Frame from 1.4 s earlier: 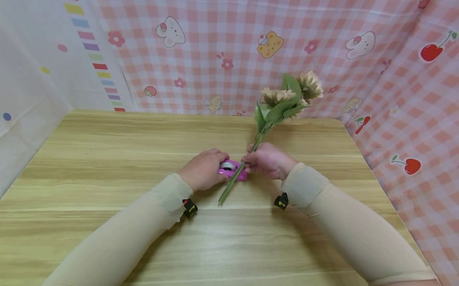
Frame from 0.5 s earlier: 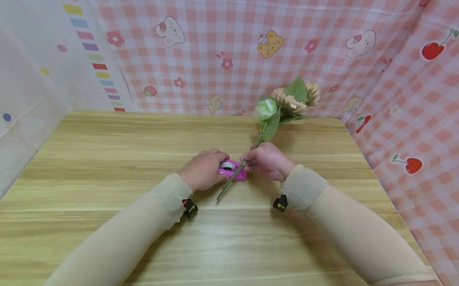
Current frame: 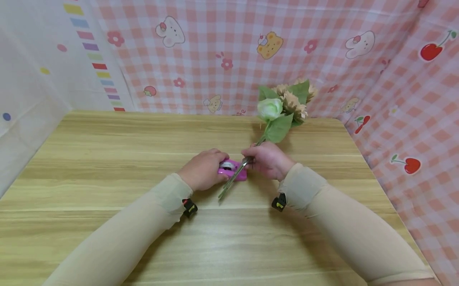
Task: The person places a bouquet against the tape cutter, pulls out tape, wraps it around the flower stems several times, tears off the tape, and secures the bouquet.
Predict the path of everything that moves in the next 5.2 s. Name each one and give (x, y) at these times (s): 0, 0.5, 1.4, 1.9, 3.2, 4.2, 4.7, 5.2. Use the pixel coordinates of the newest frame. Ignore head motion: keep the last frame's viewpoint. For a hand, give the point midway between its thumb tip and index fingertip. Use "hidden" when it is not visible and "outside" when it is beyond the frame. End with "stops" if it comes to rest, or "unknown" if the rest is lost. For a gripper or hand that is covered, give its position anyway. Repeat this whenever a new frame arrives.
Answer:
artificial flower bouquet: (278, 120) (281, 123) (283, 124) (284, 126) (287, 130) (289, 127) stops

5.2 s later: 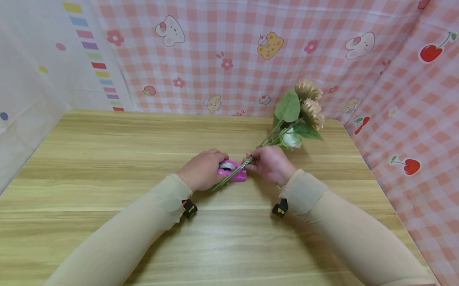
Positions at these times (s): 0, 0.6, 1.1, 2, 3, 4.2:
artificial flower bouquet: (288, 126) (288, 125) (286, 127) (280, 127) (278, 126) (275, 125)

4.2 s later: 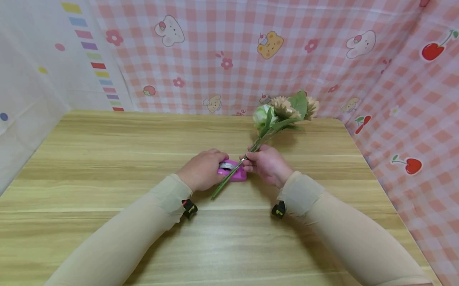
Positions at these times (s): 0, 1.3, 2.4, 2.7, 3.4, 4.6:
artificial flower bouquet: (275, 125) (275, 121) (278, 119) (280, 122) (282, 126) (292, 129)

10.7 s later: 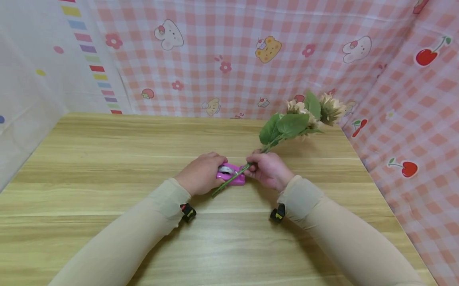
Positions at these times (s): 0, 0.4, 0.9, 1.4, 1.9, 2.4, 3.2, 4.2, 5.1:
artificial flower bouquet: (288, 130) (289, 129) (288, 129) (290, 132) (292, 132) (288, 135) (292, 134) (294, 138) (291, 136)

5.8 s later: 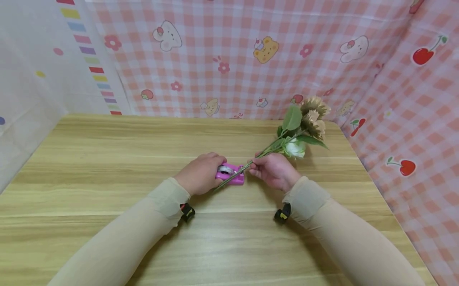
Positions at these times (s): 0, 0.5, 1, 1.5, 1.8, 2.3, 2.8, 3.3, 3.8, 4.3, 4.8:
artificial flower bouquet: (292, 136) (291, 136) (290, 137) (291, 133) (291, 130) (287, 130) (289, 125) (287, 126) (285, 128) (290, 127) (288, 125)

